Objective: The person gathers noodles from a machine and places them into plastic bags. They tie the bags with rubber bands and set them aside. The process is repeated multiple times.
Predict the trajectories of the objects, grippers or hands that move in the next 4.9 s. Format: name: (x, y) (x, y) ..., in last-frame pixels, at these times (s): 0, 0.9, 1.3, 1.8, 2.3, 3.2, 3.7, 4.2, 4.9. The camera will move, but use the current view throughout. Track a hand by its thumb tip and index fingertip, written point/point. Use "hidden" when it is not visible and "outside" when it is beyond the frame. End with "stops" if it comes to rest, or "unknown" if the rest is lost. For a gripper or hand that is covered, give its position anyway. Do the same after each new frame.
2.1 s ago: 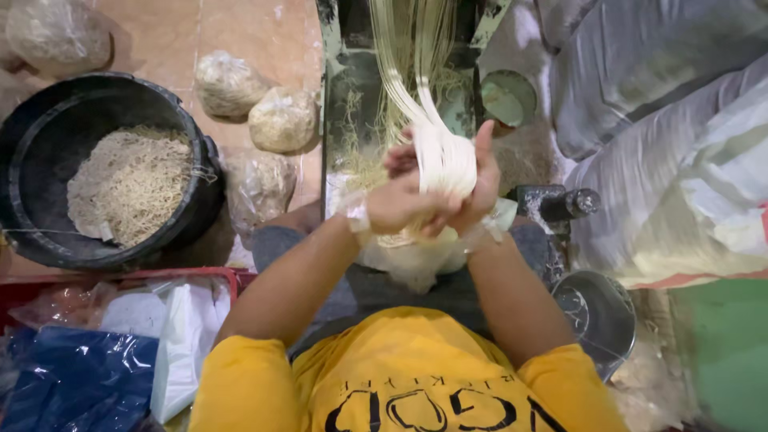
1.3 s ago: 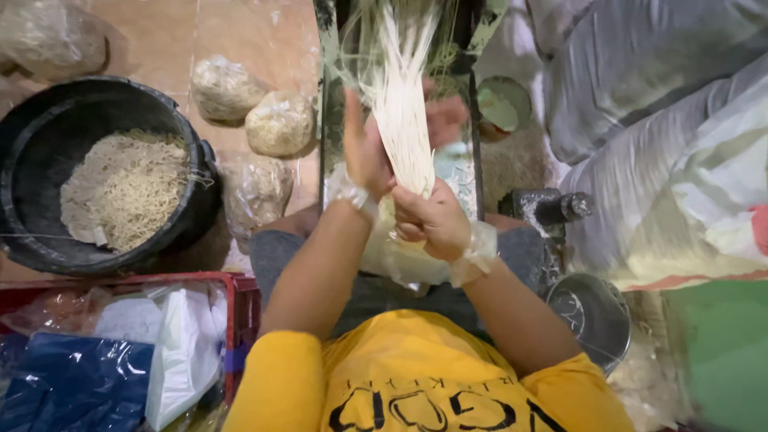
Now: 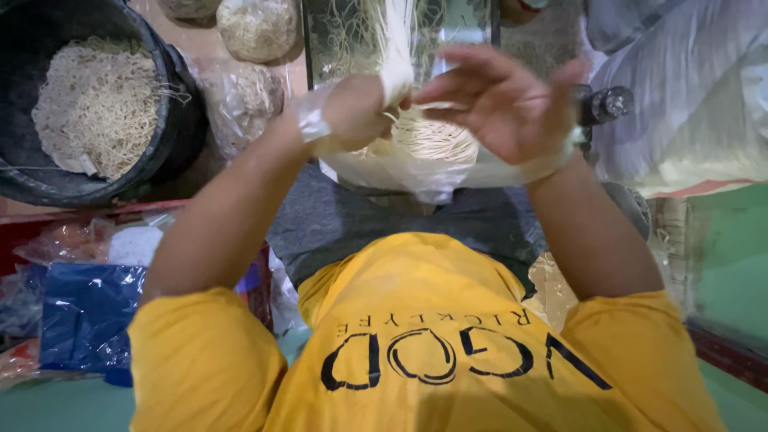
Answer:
bunch of long pale noodles: (396, 78) (437, 31) outside outside (412, 65) (397, 102) (382, 100) (375, 65) (387, 80)
clear plastic bag with handles: (426, 166) (404, 155) (401, 150) (390, 143) (404, 147) (423, 170) (415, 160) (421, 123) (392, 134)
left hand: (385, 127)/(396, 110) (357, 137)/(333, 145) outside/(422, 27) outside outside (362, 125)/(363, 119) (359, 141)/(344, 136) (374, 117)/(378, 101) (381, 178)/(396, 156)
right hand: (587, 56)/(440, 61) outside (409, 13)/(398, 25) (390, 104)/(402, 116) (476, 147)/(473, 127) (464, 134)/(434, 113) (505, 222)/(476, 216) (628, 195)/(589, 164) outside

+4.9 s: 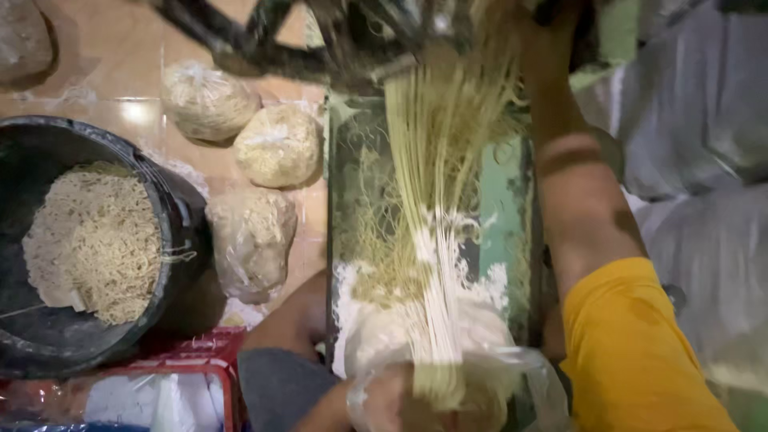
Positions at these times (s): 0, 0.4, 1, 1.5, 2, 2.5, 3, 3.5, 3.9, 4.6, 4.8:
bunch of long pale noodles: (434, 294) (437, 286) (420, 244) (448, 241) (433, 283) (445, 360) (445, 369) (452, 406) outside (463, 369) (498, 395)
clear plastic bag with handles: (438, 366) (418, 357) (431, 373) (475, 389) outside outside outside outside outside (436, 410) (424, 407)
left hand: outside/(442, 400) (411, 411)/(428, 379) (418, 394)/(445, 361) (390, 278)/(455, 258) (446, 295)/(452, 270) (460, 392)/(468, 362) (463, 404)/(477, 364) outside/(482, 402) outside (374, 356)/(396, 325) (389, 354)/(404, 316)
right hand: (515, 9)/outside (466, 41)/(483, 26) (401, 134)/(404, 147) (413, 303)/(415, 287) outside outside outside (649, 431)/outside outside/(508, 413) (544, 353)/(529, 355) (492, 392)/(485, 380)

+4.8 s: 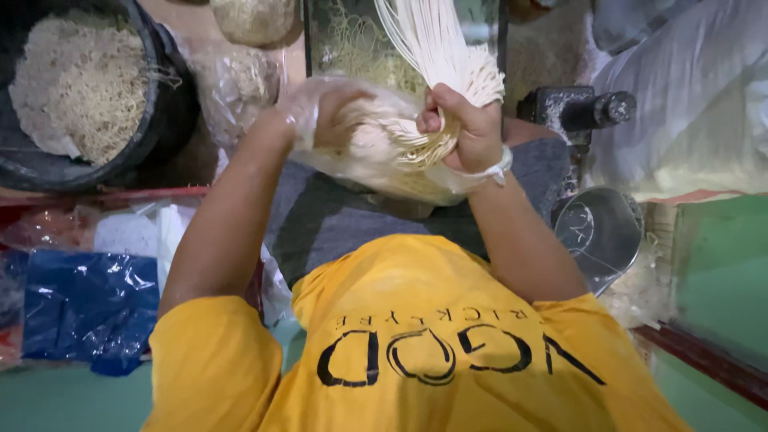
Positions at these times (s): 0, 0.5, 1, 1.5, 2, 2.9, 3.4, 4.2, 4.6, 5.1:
bunch of long pale noodles: (450, 96) (407, 66) (417, 105) (412, 142) (417, 141) (404, 101) (418, 103) (463, 105) (404, 111) (387, 65)
clear plastic bag with handles: (390, 158) (407, 186) (412, 159) (438, 173) (449, 189) (423, 163) (443, 165) (430, 197) (396, 160) (400, 177)
left hand: (358, 130)/(370, 96) (325, 34)/(432, 11) unknown
right hand: (444, 89)/(439, 86) (396, 141)/(397, 80) (470, 181)/(465, 153) (506, 198)/(491, 165) (491, 159)/(461, 131) (452, 174)/(437, 143) (474, 157)/(449, 126) (518, 57)/(436, 67) (477, 29)/(477, 45) (394, 162)/(386, 124)

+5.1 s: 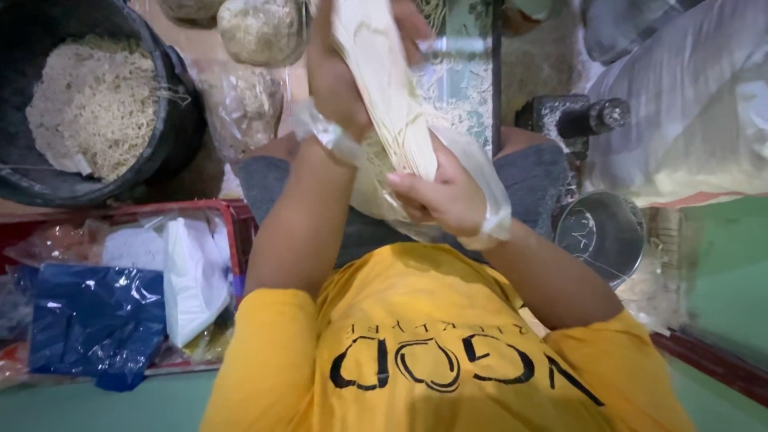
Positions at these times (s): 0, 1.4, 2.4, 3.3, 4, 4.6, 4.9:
bunch of long pale noodles: (386, 84) (408, 128) (391, 126) (472, 93) (423, 91) (406, 137) (396, 144)
clear plastic bag with handles: (402, 192) (433, 171) (422, 173) (425, 191) (414, 204) (428, 173) (427, 181)
left hand: (324, 6)/(392, 12) (393, 135)/(385, 117) (377, 155)/(369, 134) (455, 152)/(450, 156) (361, 41)/(447, 59) (386, 89)/(393, 90) (370, 147)/(370, 130)
right hand: (396, 178)/(387, 140) (469, 120)/(449, 113) (460, 183)/(445, 158) (539, 40)/(453, 48) (411, 145)/(408, 149) (493, 177)/(485, 153) (460, 187)/(443, 159)

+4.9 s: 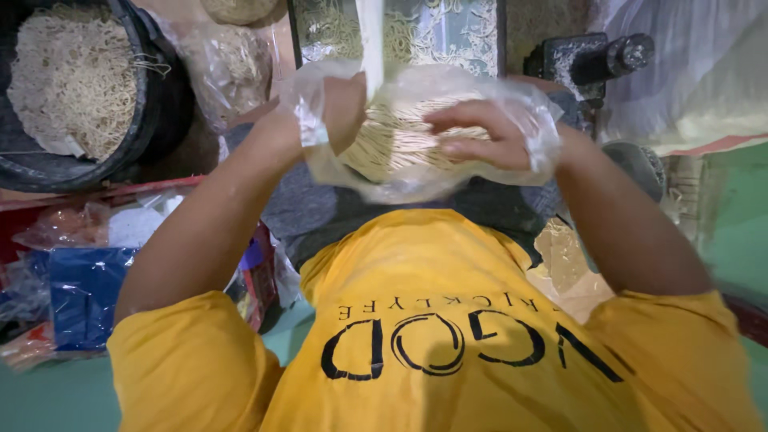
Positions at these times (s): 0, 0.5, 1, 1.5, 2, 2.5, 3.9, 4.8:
bunch of long pale noodles: (382, 102) (400, 92) (381, 73) (371, 77) (372, 70) (375, 29) (400, 83) (418, 92)
clear plastic bag with handles: (418, 142) (426, 132) (406, 137) (409, 136) (408, 132) (413, 141) (417, 133) (442, 140)
left hand: (353, 107)/(353, 88) (374, 90)/(364, 84) (365, 105)/(360, 87) (370, 108)/(365, 90) (369, 104)/(366, 88) (386, 53)/(392, 47) unknown
right hand: (453, 146)/(434, 117) (458, 79)/(437, 50) (419, 177)/(401, 116) (417, 159)/(407, 111) (413, 150)/(410, 108) (425, 99)/(405, 80) (485, 153)/(486, 121) (481, 83)/(449, 70)

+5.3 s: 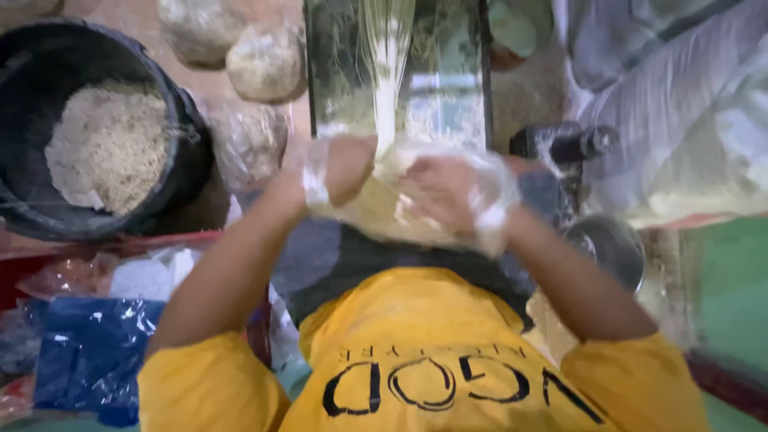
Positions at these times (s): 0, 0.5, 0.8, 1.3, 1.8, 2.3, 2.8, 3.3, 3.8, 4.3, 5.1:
bunch of long pale noodles: (386, 144) (377, 150) (376, 150) (379, 150) (377, 122) (428, 150) (392, 124) (389, 169) (394, 169) (379, 151) (370, 149)
clear plastic bag with handles: (408, 202) (404, 202) (406, 203) (407, 203) (408, 204) (401, 200) (403, 229) (424, 207) (424, 213) (404, 200) (403, 203)
left hand: (357, 170)/(361, 160) (371, 179)/(371, 161) (371, 178)/(370, 161) (372, 176)/(372, 158) (380, 133)/(377, 118) (341, 195)/(352, 186) (329, 66)/(410, 71) (375, 179)/(376, 175) (372, 175)/(365, 169) (373, 173)/(374, 161) (374, 181)/(366, 160)
right hand: (416, 206)/(402, 175) (398, 223)/(393, 176) (397, 221)/(396, 176) (398, 221)/(399, 174) (410, 180)/(393, 156) (497, 87)/(486, 95) (400, 203)/(395, 205) (485, 206)/(471, 193) (445, 189)/(432, 184) (416, 220)/(409, 172) (403, 214)/(408, 170)

